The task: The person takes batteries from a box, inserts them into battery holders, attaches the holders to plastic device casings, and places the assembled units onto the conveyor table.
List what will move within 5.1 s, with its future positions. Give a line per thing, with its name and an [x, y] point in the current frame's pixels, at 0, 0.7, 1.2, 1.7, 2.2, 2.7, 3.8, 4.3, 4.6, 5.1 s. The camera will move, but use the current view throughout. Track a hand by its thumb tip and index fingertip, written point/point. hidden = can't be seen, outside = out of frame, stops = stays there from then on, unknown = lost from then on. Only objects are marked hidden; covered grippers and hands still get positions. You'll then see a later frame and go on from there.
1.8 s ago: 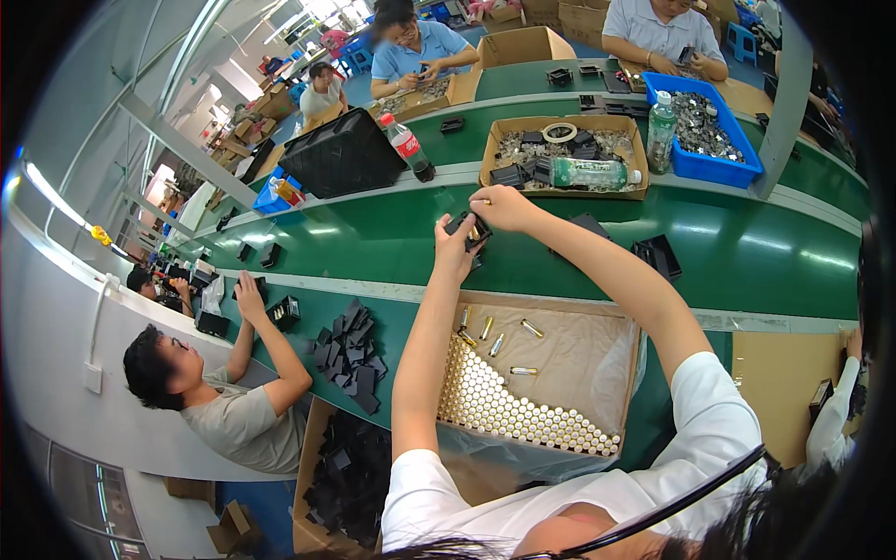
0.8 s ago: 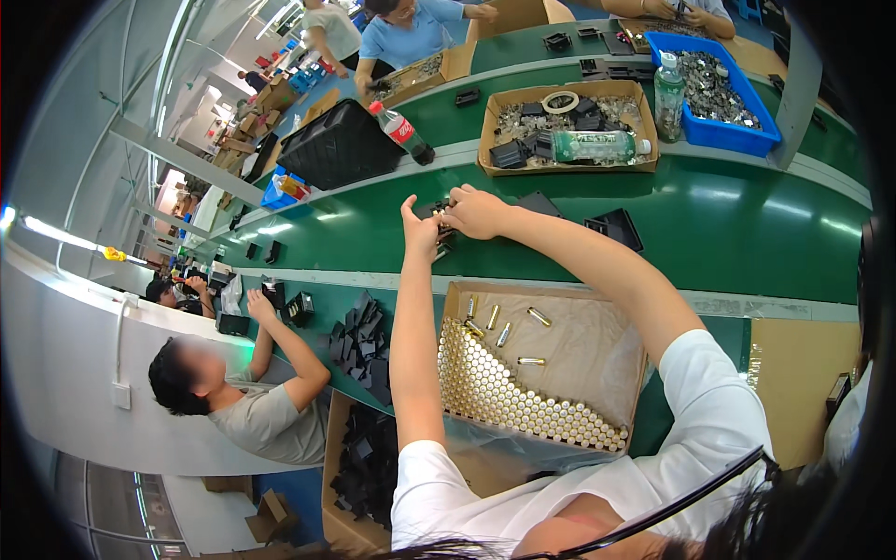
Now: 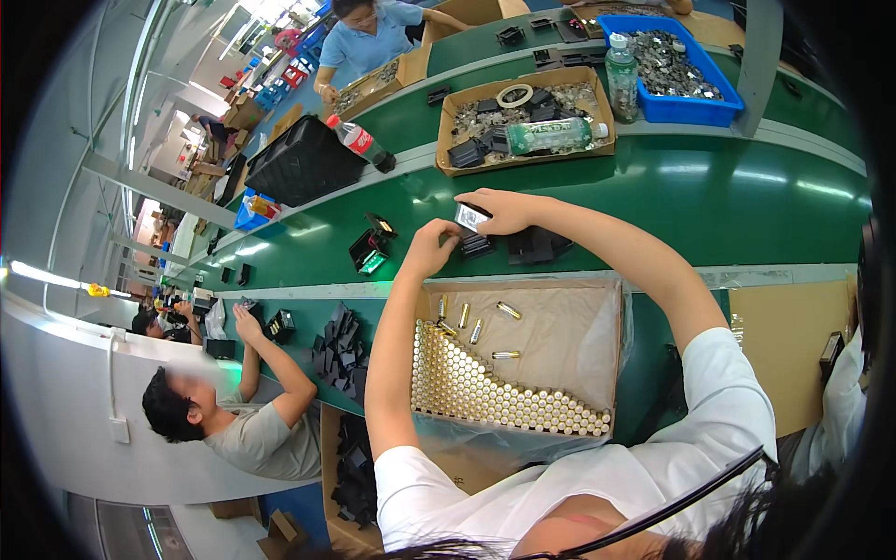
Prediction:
black device casing with battery holder: [473, 230] [480, 215] [470, 214] [480, 215] [510, 223] [491, 228] [490, 235] [447, 258] [431, 249] [416, 246]
black device casing with battery holder: [536, 245] [509, 246] [567, 210] [687, 216] [533, 237] stops
handful of gold batteries: [461, 318] [461, 318] [461, 318] [461, 318] [462, 326] [460, 328] hidden [467, 226] [445, 200] [451, 188]
left hand: [461, 252]/[461, 228] [449, 219]/[449, 210] [434, 192]/[434, 186] [478, 190]/[471, 176] [495, 190]/[492, 178] [487, 194]/[482, 181] [468, 203]/[466, 187] [446, 206]/[453, 198] [436, 198]/[443, 201] [436, 210]/[427, 204]
right hand: [482, 228]/[461, 198] [511, 264]/[512, 224] [575, 232]/[575, 196] [693, 234]/[692, 181] [455, 316]/[441, 311] [472, 319]/[452, 309] [462, 319]/[461, 316] [465, 213]/[465, 206] [436, 197]/[442, 196] [441, 197]/[441, 204]

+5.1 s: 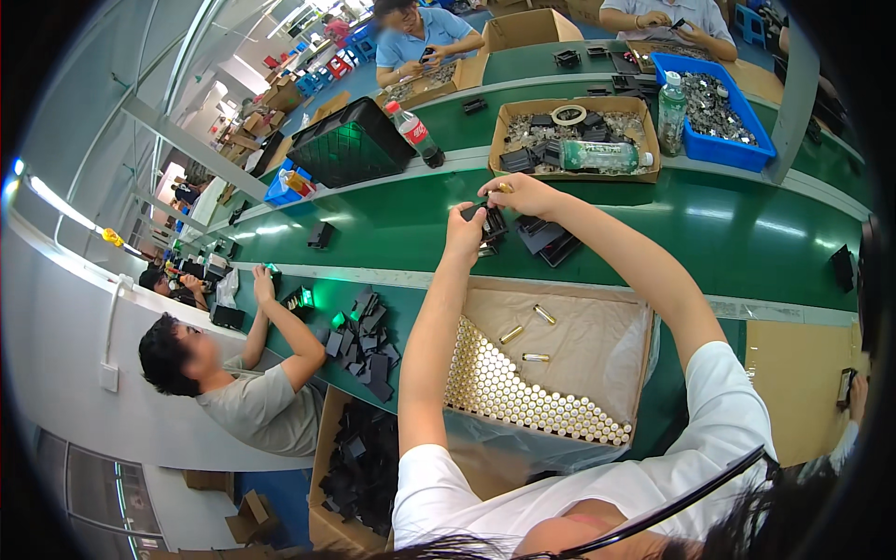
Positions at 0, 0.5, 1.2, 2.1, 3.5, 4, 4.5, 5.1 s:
black device casing with battery holder: [486, 225] [467, 224] [447, 217] [415, 228] [373, 241] [371, 241] [401, 230] [481, 216]
black device casing with battery holder: [546, 238] [546, 238] [546, 238] [546, 238] [546, 238] [420, 211] [585, 217] [585, 217]
handful of gold batteries: [501, 189] [480, 207] [453, 213] [422, 233] [378, 242] [376, 246] [412, 231] [476, 224]
left hand: [480, 210]/[471, 204] [475, 229]/[451, 198] [461, 225]/[435, 201] [415, 232]/[399, 221] [368, 240]/[355, 238] [369, 240]/[355, 243] [405, 228]/[391, 223] [463, 223]/[452, 211]
right hand: [490, 196]/[489, 203] [478, 215]/[480, 208] [460, 208]/[465, 204] [434, 228]/[441, 220] [392, 241]/[392, 234] [443, 236]/[441, 232] [582, 250]/[590, 242] [482, 239]/[478, 221]

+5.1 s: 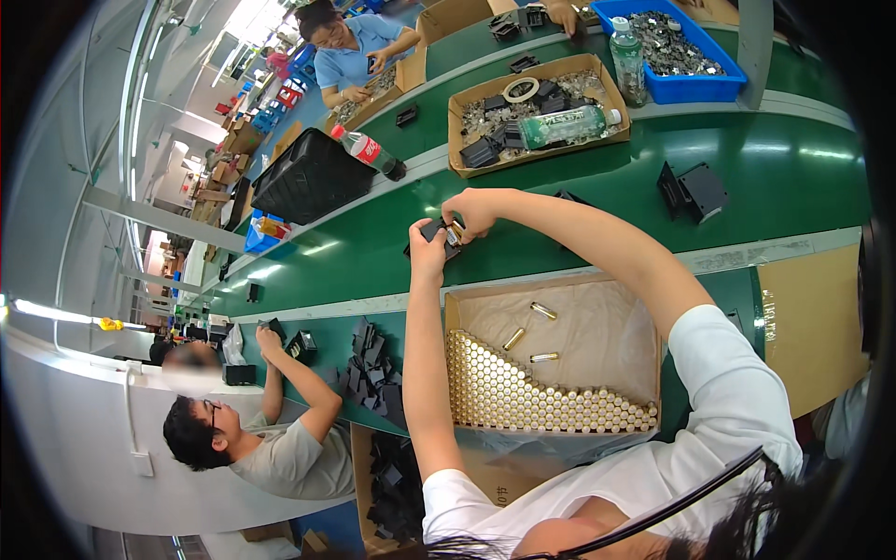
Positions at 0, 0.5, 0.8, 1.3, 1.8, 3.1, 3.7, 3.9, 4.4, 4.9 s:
black device casing with battery holder: [445, 235] [425, 246] [414, 258] [381, 266] [296, 295] stops
black device casing with battery holder: [571, 203] [571, 203] [571, 203] [571, 203] [571, 203] [470, 259] [472, 272] [497, 281] [485, 269] [466, 274]
black device casing with battery holder: [693, 192] [693, 192] [693, 192] [693, 192] [608, 206] [656, 214] stops
handful of gold batteries: [454, 230] [428, 235] [415, 240] [385, 257] [374, 267] hidden hidden hidden hidden hidden
handful of gold batteries: [532, 335] [532, 335] [532, 335] [532, 335] [532, 335] [506, 336] [513, 303] [508, 274] [490, 193] [485, 227]
left hand: [441, 231]/[428, 221] [419, 242]/[408, 235] [410, 250]/[400, 242] [379, 256]/[370, 250] [416, 237]/[398, 227] [416, 223]/[420, 218] [448, 224]/[448, 214] [467, 219]/[475, 211] [472, 205]/[479, 207] [473, 208]/[462, 207]
right hand: [464, 243]/[455, 226] [434, 231]/[429, 236] [415, 234]/[413, 234] [403, 269]/[399, 264] [554, 231]/[547, 218] [509, 330]/[508, 320] [521, 286]/[517, 281] [497, 228]/[493, 227] [489, 205]/[490, 198] [488, 227]/[505, 224]

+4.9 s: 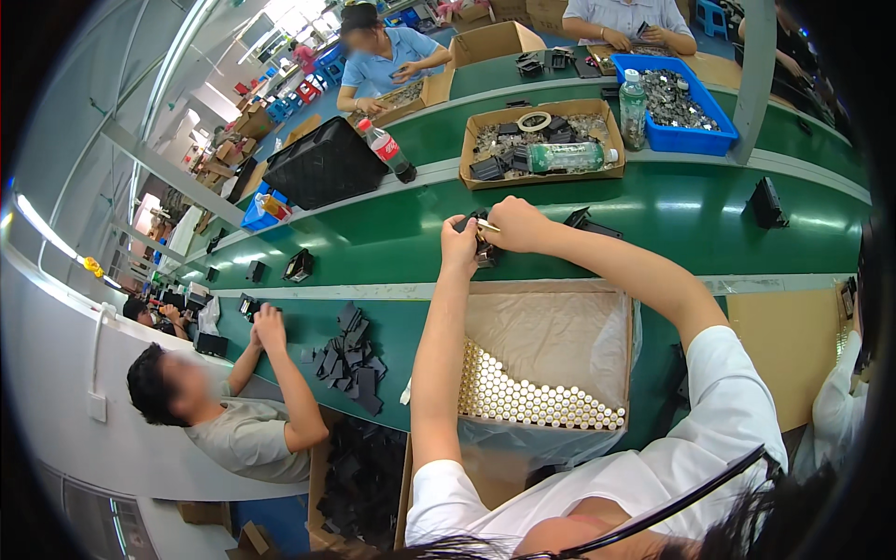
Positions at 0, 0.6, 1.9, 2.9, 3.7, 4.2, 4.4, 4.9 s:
black device casing with battery holder: [477, 238] [446, 236] [422, 250] stops
black device casing with battery holder: [591, 227] [591, 227] [494, 250] [513, 218] [499, 230] [501, 242] [504, 245] [475, 249]
handful of gold batteries: [487, 225] [458, 228] hidden [434, 251] stops
handful of gold batteries: hidden hidden hidden hidden hidden [578, 390] [592, 347] [524, 292]
left hand: [474, 217]/[464, 216] [462, 231]/[441, 217] [456, 230]/[454, 216] [501, 217]/[487, 213] [475, 220]/[474, 215] [471, 236]/[461, 227] [475, 239]/[464, 228] [462, 227]/[455, 224]
right hand: [487, 232]/[502, 233] [475, 217]/[477, 216] [477, 227]/[477, 227] [521, 229]/[514, 221] [577, 406]/[588, 394] [574, 400]/[579, 392] [578, 349]/[582, 352] [475, 241]/[482, 243]

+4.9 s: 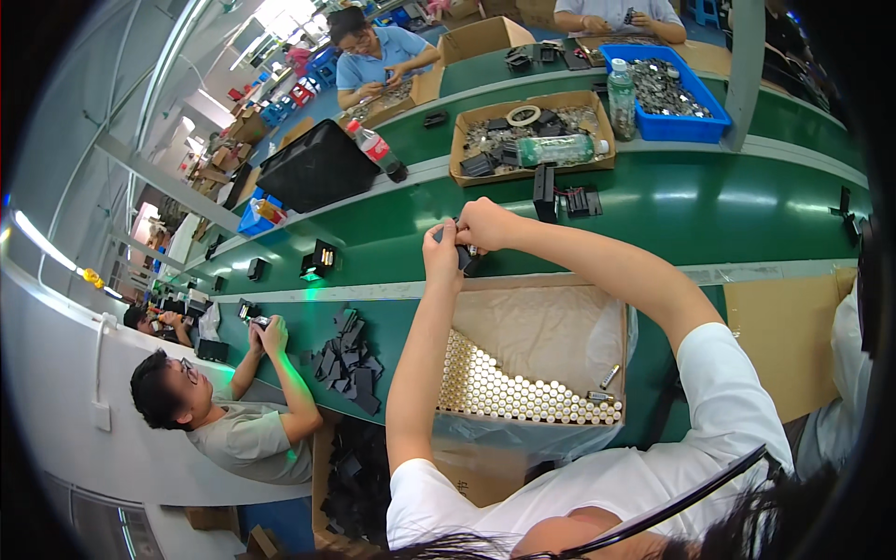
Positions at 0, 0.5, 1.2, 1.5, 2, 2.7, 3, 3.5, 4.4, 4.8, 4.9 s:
black device casing with battery holder: [459, 246] [430, 242] [413, 238] [407, 242] [385, 275] stops
black device casing with battery holder: [563, 196] [563, 196] [563, 196] [563, 196] [514, 166] [632, 222] [578, 248] [545, 243] [571, 241] [621, 237] [633, 235]
handful of gold batteries: [510, 289] [435, 238] [420, 247] [411, 249] [395, 255] [395, 255] [395, 255] [395, 255] hidden hidden hidden
handful of gold batteries: hidden hidden hidden hidden hidden hidden hidden [557, 399] [543, 392] [547, 389] [553, 381]
left hand: [450, 225]/[444, 222] [430, 229]/[414, 222] [423, 243]/[399, 232] [404, 249]/[386, 237] [442, 212]/[427, 201] [550, 192]/[554, 188] [528, 202]/[527, 196] [524, 213]/[517, 200] [538, 229]/[534, 210] [541, 242]/[536, 213] [542, 244]/[539, 213]
right hand: [462, 238]/[470, 240] [449, 244]/[442, 234] [419, 239]/[419, 229] [458, 236]/[452, 228] [489, 221]/[486, 217] [542, 177]/[545, 181] [558, 231]/[548, 222] [560, 403]/[562, 393] [540, 402]/[548, 387] [549, 395]/[553, 384] [554, 381]/[559, 374]

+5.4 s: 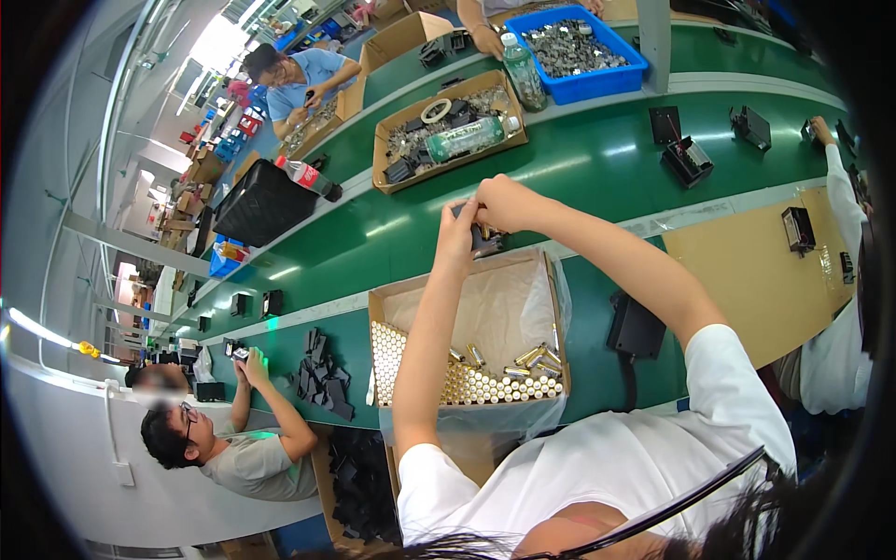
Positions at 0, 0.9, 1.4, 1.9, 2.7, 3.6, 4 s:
black device casing with battery holder: [479, 228] [434, 225] [398, 240] [384, 244] [368, 252] [358, 265] [358, 265]
black device casing with battery holder: [683, 154] [683, 154] [683, 154] [683, 154] [683, 154] [534, 191] [557, 185]
handful of gold batteries: [484, 227] [444, 224] [418, 219] [407, 234] [384, 247] hidden hidden
handful of gold batteries: hidden [468, 353] [468, 353] [468, 353] [482, 350] [491, 306] [570, 200]
left hand: [469, 201]/[467, 197] [439, 224]/[418, 210] [425, 236]/[398, 217] [407, 235]/[387, 220] [371, 245]/[356, 239] [490, 169]/[487, 165] [487, 192]/[489, 183]
right hand: [479, 213]/[491, 214] [457, 237]/[453, 227] [423, 225]/[423, 215] [396, 221]/[401, 213] [476, 352]/[495, 341] [504, 314]/[521, 314] [562, 204]/[571, 218]

